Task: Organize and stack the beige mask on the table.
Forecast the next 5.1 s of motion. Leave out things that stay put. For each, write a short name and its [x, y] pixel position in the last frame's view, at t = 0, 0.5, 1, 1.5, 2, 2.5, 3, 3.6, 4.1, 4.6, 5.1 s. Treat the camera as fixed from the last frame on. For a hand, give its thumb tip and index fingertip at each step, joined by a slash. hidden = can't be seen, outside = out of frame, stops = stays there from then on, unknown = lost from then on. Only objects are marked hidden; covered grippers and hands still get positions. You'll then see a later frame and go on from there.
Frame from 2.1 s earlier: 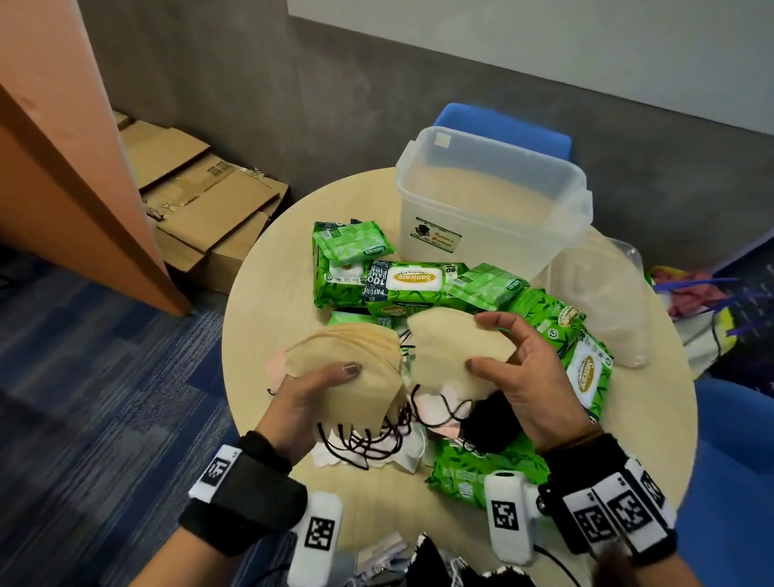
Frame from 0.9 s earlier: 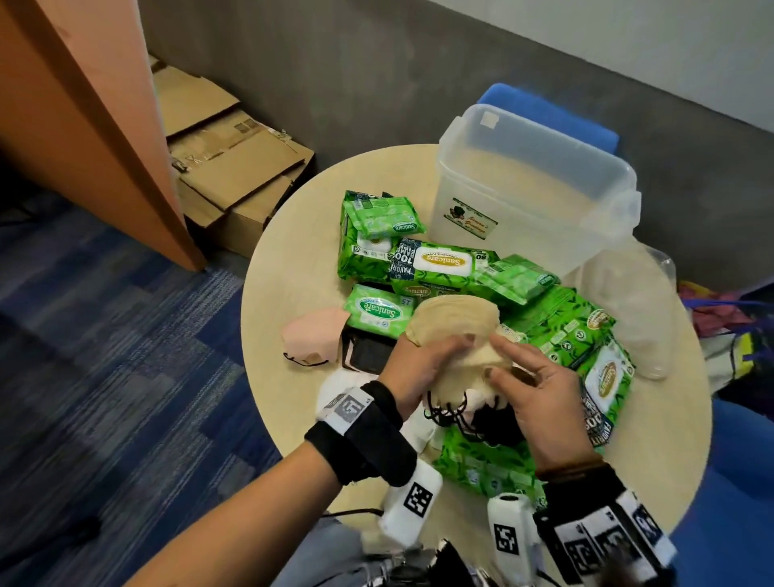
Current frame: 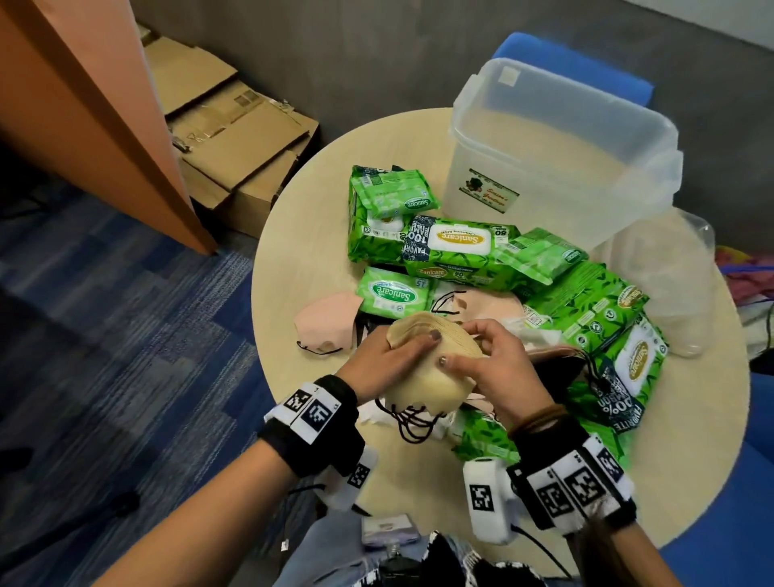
stack of beige masks: [428, 366] [476, 355] [497, 354] [520, 329] [543, 324] [563, 338] [479, 383] [560, 393] [641, 473] [614, 475] [623, 475]
small green wipes pack: [394, 294] [402, 294] [397, 297] [405, 188] [397, 201] stops
black mask: hidden hidden hidden [390, 284] [406, 297] [407, 312] [343, 292] [351, 267] stops
bunch of white and pink masks: hidden hidden hidden hidden [486, 333] [486, 333] [486, 333] [486, 333] [489, 346] [399, 335] [398, 318]
left hand: [436, 332]/[448, 335] [394, 320]/[383, 268] [402, 325]/[377, 284] [415, 211]/[376, 174] [418, 279]/[400, 276] [399, 326]/[388, 313] [360, 316]/[368, 299] [420, 312]/[396, 273] [459, 350]/[449, 342] [360, 337]/[371, 330] [371, 288]/[349, 311]
right hand: [438, 364]/[452, 336] [492, 361]/[492, 342] [508, 361]/[512, 340] [533, 335]/[544, 315] [554, 328]/[566, 305] [578, 340]/[588, 319] [499, 392]/[493, 379] [575, 411]/[567, 389] [671, 485]/[666, 464] [638, 485]/[632, 462] [648, 485]/[645, 469]

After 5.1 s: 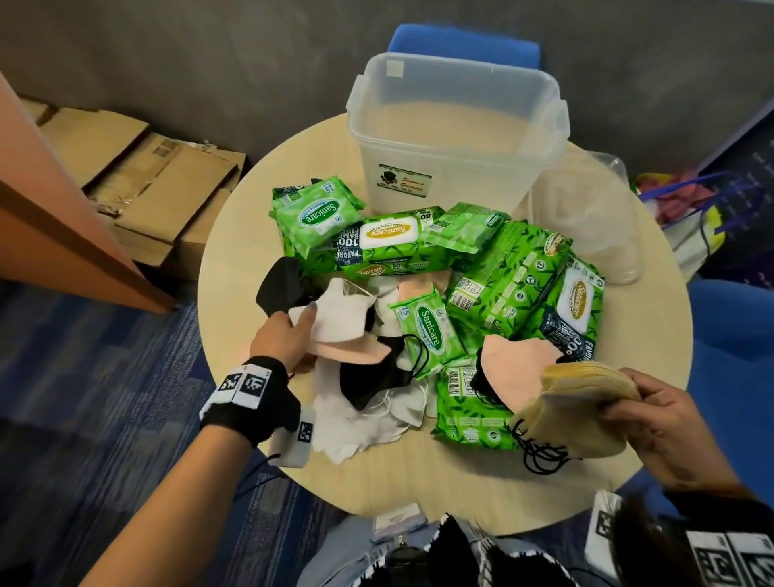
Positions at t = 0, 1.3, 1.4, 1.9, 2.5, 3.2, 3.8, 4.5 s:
stack of beige masks: [578, 409] [607, 416] [611, 420] [613, 421] [623, 419] [635, 431] [648, 452] [546, 344]
small green wipes pack: [428, 330] [380, 218] stops
bunch of white and pink masks: [341, 324] hidden hidden [324, 330] [332, 330] [340, 331] [348, 337] hidden
pink and white mask pair: [417, 287] [417, 287] [417, 287] [415, 290] [369, 289] [424, 308] [424, 308] hidden
stack of pink masks: [518, 368] [518, 368] [518, 368] [518, 368] [518, 368] [518, 368] [512, 368] [410, 312]
left hand: [313, 302]/[300, 330] [361, 230]/[341, 222] [398, 239]/[386, 230] [402, 302]/[401, 287] [379, 326]/[362, 297] [379, 391]/[346, 340] [486, 364]/[480, 331] [554, 315]/[532, 289]
right hand: [602, 412]/[592, 398] [626, 424]/[621, 407] [630, 428]/[626, 411] [634, 431]/[631, 416] [644, 428]/[640, 415] [656, 441]/[647, 419] [673, 463]/[668, 441] [565, 351]/[571, 305]

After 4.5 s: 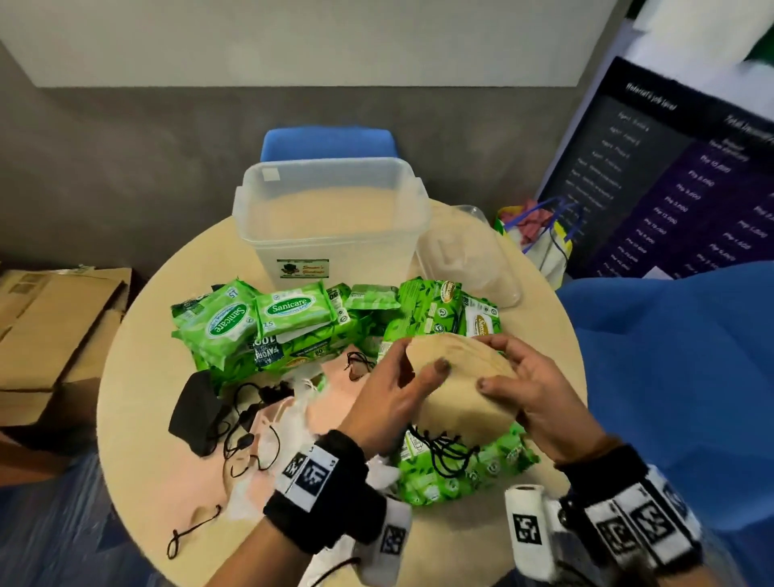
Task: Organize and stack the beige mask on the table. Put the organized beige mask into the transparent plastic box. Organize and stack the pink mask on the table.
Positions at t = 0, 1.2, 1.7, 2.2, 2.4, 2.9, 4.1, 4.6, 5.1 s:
stack of beige masks: [461, 387] [398, 325] [322, 380] [204, 464] [252, 413] [299, 423] [553, 342] [534, 342] [538, 343]
small clear plastic box: hidden [462, 260] [435, 278] [386, 309] [333, 397] [306, 447] [560, 345] [541, 344] [550, 348]
large green wipes pack: [466, 466] [466, 466] [466, 466] [466, 466] [466, 466] [466, 466] [492, 445] [463, 445] [454, 442]
left hand: [455, 365]/[437, 342] [400, 312]/[394, 308] unknown
right hand: [477, 388]/[470, 347] [480, 254]/[498, 259] unknown

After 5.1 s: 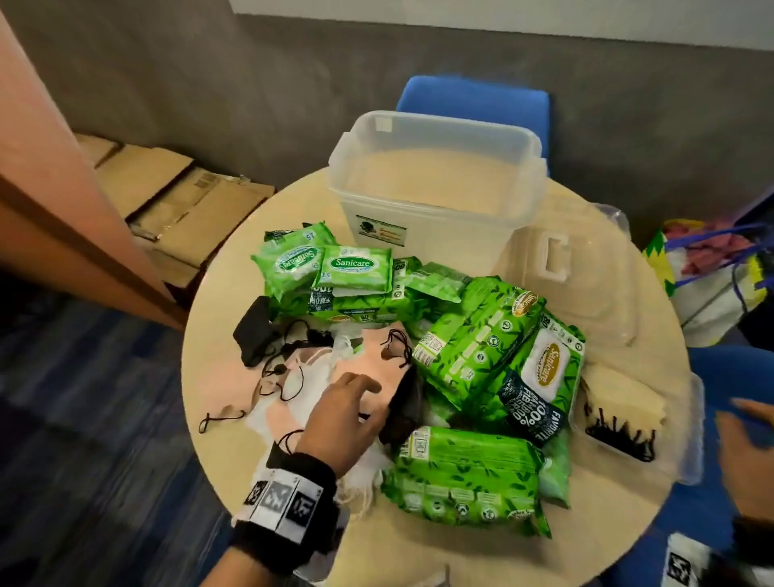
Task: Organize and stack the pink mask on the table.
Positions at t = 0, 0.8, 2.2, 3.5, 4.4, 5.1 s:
stack of pink masks: [375, 363] [352, 363] [284, 372] [180, 395] [295, 363] [271, 384]
pink mask: [227, 387] [227, 387] [227, 387] [223, 351] hidden hidden
left hand: [387, 406]/[382, 384] [336, 370]/[326, 376] [252, 379]/[272, 363] [164, 397]/[159, 388] [256, 348]/[281, 329] [247, 380]/[258, 355]
right hand: [714, 410]/[711, 403] [343, 386]/[355, 326] [283, 376]/[280, 357] [245, 339]/[226, 343] [294, 357]/[283, 304] [303, 372]/[285, 344]

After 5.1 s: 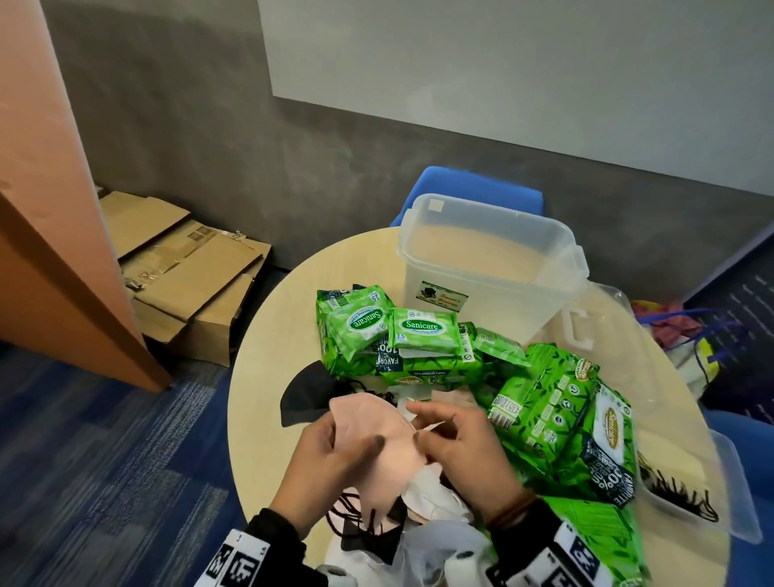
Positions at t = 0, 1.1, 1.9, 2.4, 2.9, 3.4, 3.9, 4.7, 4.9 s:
stack of pink masks: [377, 448] [350, 416] [410, 457] [362, 465] [268, 480] [273, 476] [271, 491] [399, 445] [399, 460]
pink mask: [453, 399] [483, 350] [422, 455] hidden hidden hidden hidden hidden hidden
pink mask: hidden hidden hidden hidden [360, 437] [343, 432] [346, 424] [432, 402] [428, 429]
left hand: [380, 442]/[379, 415] [331, 401]/[343, 408] [374, 401]/[411, 413] [374, 444]/[377, 427] [276, 461]/[279, 453] [274, 461]/[284, 451] [273, 473]/[282, 461] [401, 438]/[403, 416] [404, 453]/[410, 425]
right hand: [420, 434]/[405, 404] [504, 344]/[482, 330] [413, 413]/[410, 382] [386, 449]/[369, 403] [453, 403]/[445, 385] [356, 442]/[331, 420] [362, 393]/[366, 398] [477, 366]/[454, 380] [468, 403]/[407, 429]

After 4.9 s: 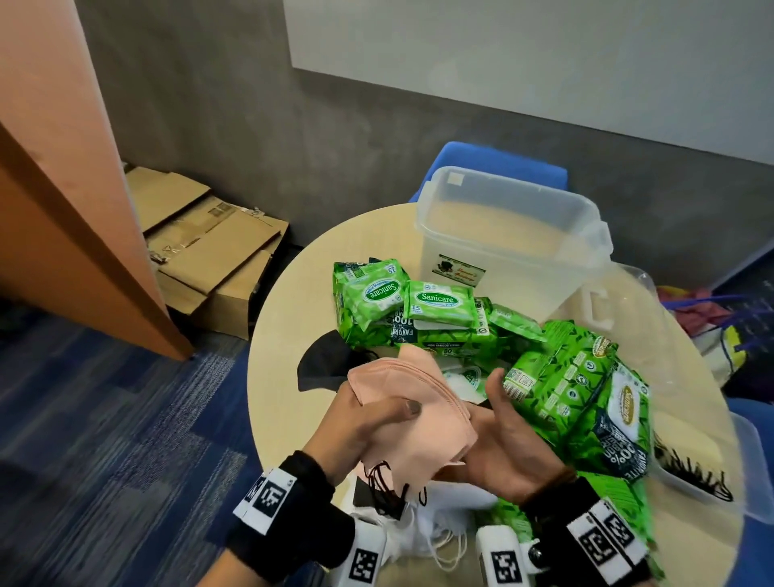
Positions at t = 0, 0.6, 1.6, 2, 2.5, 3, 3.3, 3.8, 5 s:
stack of pink masks: [411, 418] [406, 413] [389, 397] [267, 400] [236, 424] [288, 397] [384, 384] [399, 387] [412, 401]
pink mask: [441, 387] [471, 361] [401, 392] hidden hidden hidden hidden hidden hidden
pink mask: [374, 462] [374, 462] [374, 462] [374, 462] [351, 443] [409, 387] [447, 383] [463, 388] hidden
left hand: [417, 410]/[423, 385] [410, 397]/[416, 385] [393, 380]/[409, 371] [261, 384]/[272, 365] [229, 407]/[236, 387] [276, 379]/[287, 368] [381, 353]/[404, 354] [430, 383]/[424, 356] [402, 359]/[426, 360]
right hand: [481, 369]/[420, 395] [475, 380]/[505, 328] [406, 386]/[403, 350] [351, 420]/[359, 416] [363, 452]/[366, 448] [437, 399]/[417, 383] [484, 392]/[449, 362] [480, 376]/[482, 344] [464, 414]/[443, 415]

